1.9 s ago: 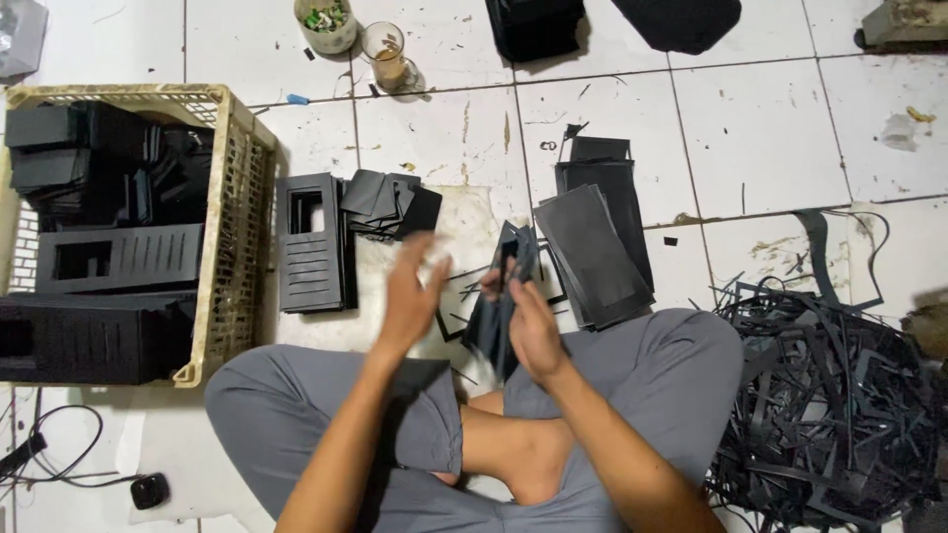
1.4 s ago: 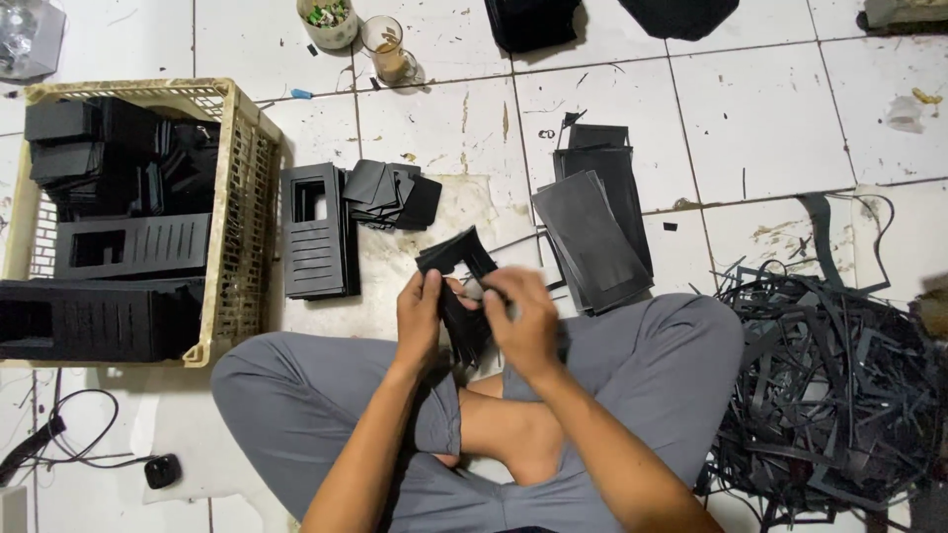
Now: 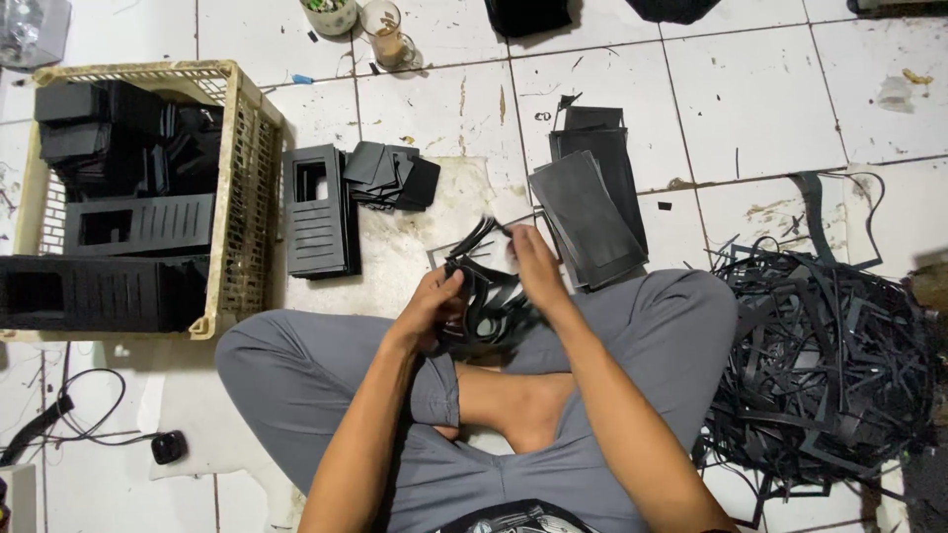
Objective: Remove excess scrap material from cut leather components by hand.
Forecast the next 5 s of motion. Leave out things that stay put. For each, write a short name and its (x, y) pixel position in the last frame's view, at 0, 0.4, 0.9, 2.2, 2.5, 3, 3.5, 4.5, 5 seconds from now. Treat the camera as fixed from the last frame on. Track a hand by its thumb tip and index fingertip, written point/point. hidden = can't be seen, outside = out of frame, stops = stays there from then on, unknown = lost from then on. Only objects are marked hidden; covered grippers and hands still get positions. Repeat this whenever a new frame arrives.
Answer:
bunch of black die-cut leather panels: (483, 308) (469, 293) (461, 304) (430, 266) (355, 249) (342, 247) (364, 244) (406, 243) (412, 243)
thin black leather edge strips: (477, 246) (454, 232) (492, 269) (474, 257) (466, 287) (469, 271) (496, 243) (500, 227) (500, 227)
stack of plain dark leather sheets: (588, 219) (588, 219) (588, 219) (588, 219) (588, 219) (588, 219) (588, 219) (569, 221) (588, 212)
left hand: (460, 270)/(467, 283) (467, 255)/(458, 257) (456, 247)/(464, 261) (407, 247)/(415, 254) (340, 243)/(348, 245) (320, 249)/(327, 237) (344, 240)/(353, 236) (405, 234)/(412, 254) (413, 240)/(419, 245)
right hand: (513, 230)/(501, 234) (465, 281)/(466, 268) (450, 290)/(468, 327) (455, 288)/(468, 292) (462, 312)/(486, 329) (496, 265)/(508, 293) (467, 298)/(480, 298) (533, 254)/(568, 206) (558, 216)/(599, 187)

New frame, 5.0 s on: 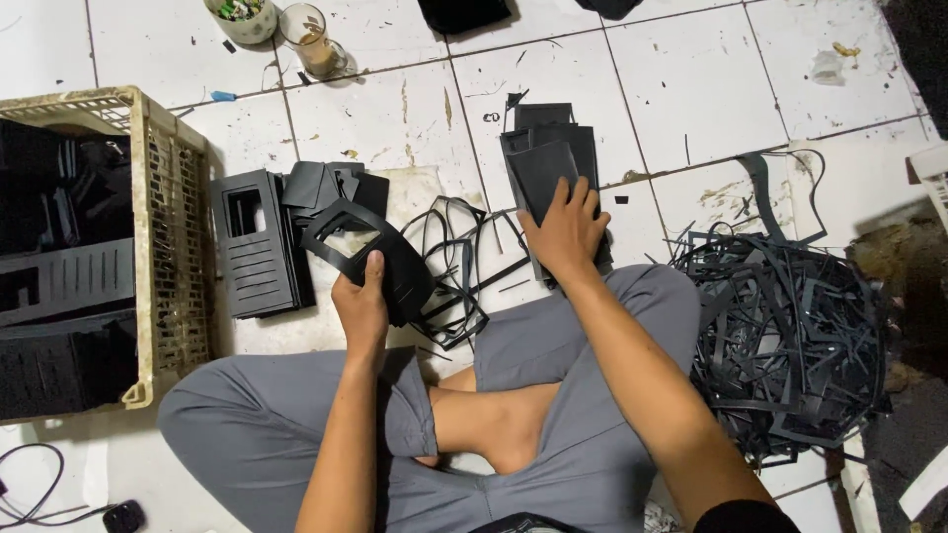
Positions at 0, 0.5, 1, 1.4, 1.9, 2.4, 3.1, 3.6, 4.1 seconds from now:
bunch of black die-cut leather panels: (373, 258) (447, 280) (457, 275) (564, 206) (580, 200) (568, 189) stops
black slotted leather panel: hidden hidden hidden hidden hidden (538, 244) (432, 271) (439, 289) (441, 294)
stack of plain dark leather sheets: (555, 209) (534, 192) stops
left hand: (374, 257)/(382, 260) (437, 271)/(443, 261) (448, 267)/(450, 273) (553, 212)/(522, 191) (566, 239)/(561, 220) (488, 231)/(511, 241) (431, 279)/(431, 277) (437, 280)/(432, 277) (428, 275)/(431, 278)
right hand: (526, 215)/(564, 181) (468, 280)/(462, 258) (471, 271)/(468, 260) (582, 215)/(585, 193) (613, 220)/(618, 212) (554, 250)/(555, 223) (453, 281)/(448, 274) (446, 287)/(446, 283) (440, 290)/(447, 294)

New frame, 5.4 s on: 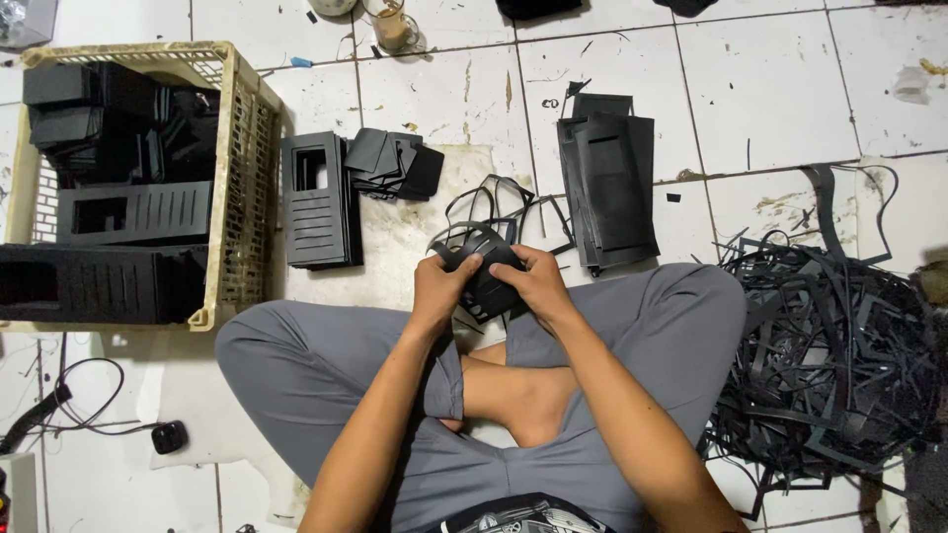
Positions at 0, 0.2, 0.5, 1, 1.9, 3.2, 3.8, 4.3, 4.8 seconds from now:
black slotted leather panel: (480, 271) (474, 258) (469, 249) (473, 263) (476, 259) (471, 252) (454, 250) (473, 243) (467, 253)
left hand: (479, 259)/(472, 263) (479, 260)/(474, 269) (478, 254)/(474, 268) (483, 264)/(477, 269) (487, 260)/(485, 264) (486, 259)/(475, 261) (471, 268)/(462, 280) (435, 245)/(445, 264) (474, 263)/(472, 252)
right hand: (491, 268)/(491, 258) (490, 271)/(490, 269) (492, 263)/(489, 261) (492, 268)/(491, 266) (502, 268)/(498, 268) (499, 266)/(500, 265) (498, 272)/(510, 229) (504, 250)/(493, 238) (488, 256)/(500, 222)

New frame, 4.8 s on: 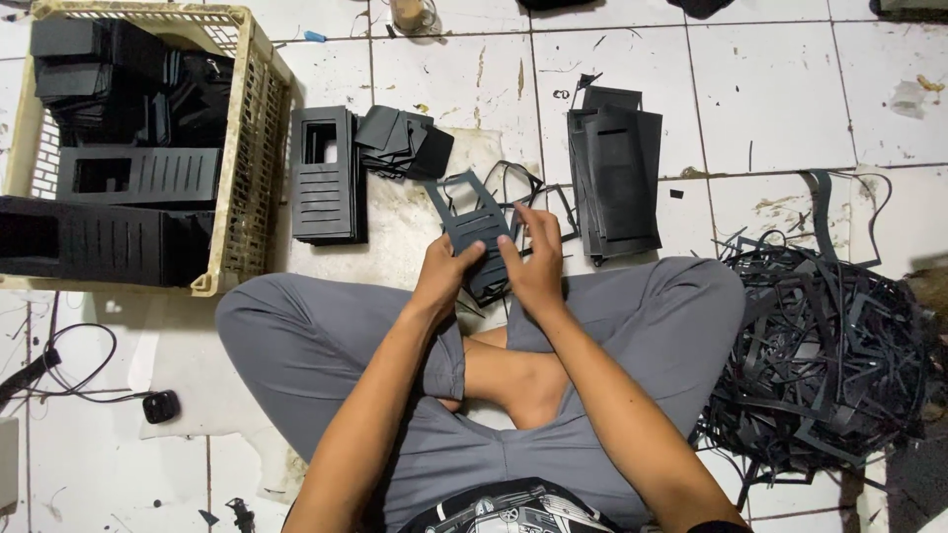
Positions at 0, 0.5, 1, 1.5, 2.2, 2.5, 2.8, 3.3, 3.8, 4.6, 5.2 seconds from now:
black slotted leather panel: (477, 234) (474, 226) (480, 234) (475, 230) (479, 224) (468, 223) (475, 223) (458, 216) (470, 234) (454, 267) (334, 183)
left hand: (483, 245)/(480, 235) (479, 243)/(476, 245) (491, 247)/(485, 234) (476, 238)/(472, 235) (489, 254)/(479, 228) (473, 243)/(457, 220) (491, 257)/(473, 221) (465, 237)/(449, 216) (484, 240)/(504, 247) (418, 271)/(417, 258) (293, 199)/(293, 193)
right hand: (498, 238)/(511, 205) (479, 259)/(480, 261) (508, 239)/(507, 225) (485, 286)/(488, 286) (501, 248)/(500, 252) (509, 283)/(505, 288) (510, 244)/(508, 227) (493, 311)/(496, 315) (486, 252)/(500, 210) (480, 278)/(485, 252) (348, 200)/(353, 175)

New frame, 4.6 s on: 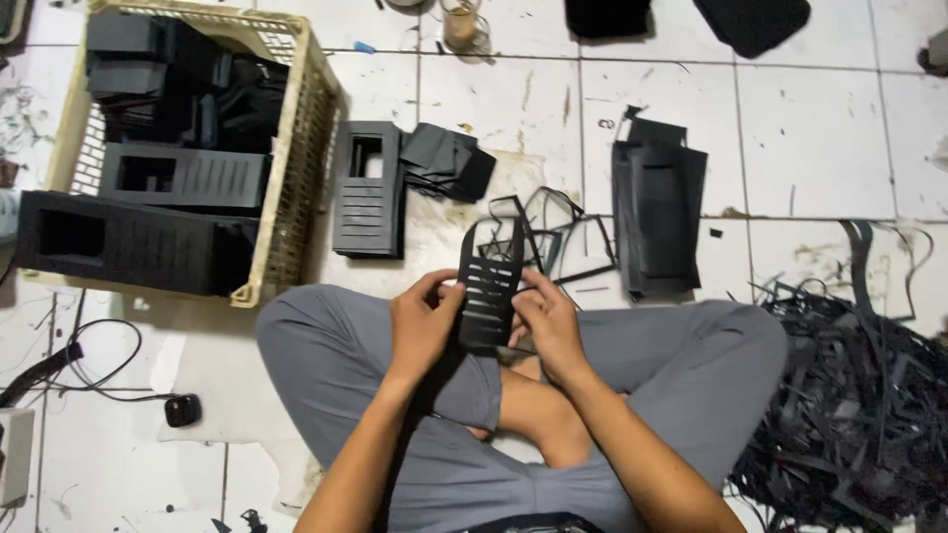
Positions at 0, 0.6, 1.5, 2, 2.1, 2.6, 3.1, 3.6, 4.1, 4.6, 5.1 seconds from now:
black slotted leather panel: (489, 286) (368, 189) (366, 190) (358, 182) stops
black slotted leather panel: hidden hidden hidden hidden hidden (670, 205) (662, 207) (540, 259) (517, 264) (518, 256) (511, 253)
left hand: (460, 291)/(459, 277) (331, 204)/(331, 198) (372, 228)/(365, 205) (380, 220)/(391, 207) (439, 233)/(450, 224) (649, 265)/(637, 252) (641, 250)/(632, 246) (520, 251)/(521, 252) (520, 273)/(517, 268) (520, 260)/(513, 259) (518, 270)/(512, 263)
right hand: (518, 301)/(522, 273) (386, 210)/(392, 184) (477, 283)/(467, 274) (609, 272)/(605, 265) (640, 264)/(642, 255) (664, 256)/(693, 236) (668, 239)/(672, 225) (560, 290)/(556, 261) (532, 276)/(531, 276) (531, 267)/(532, 260) (529, 271)/(529, 273)

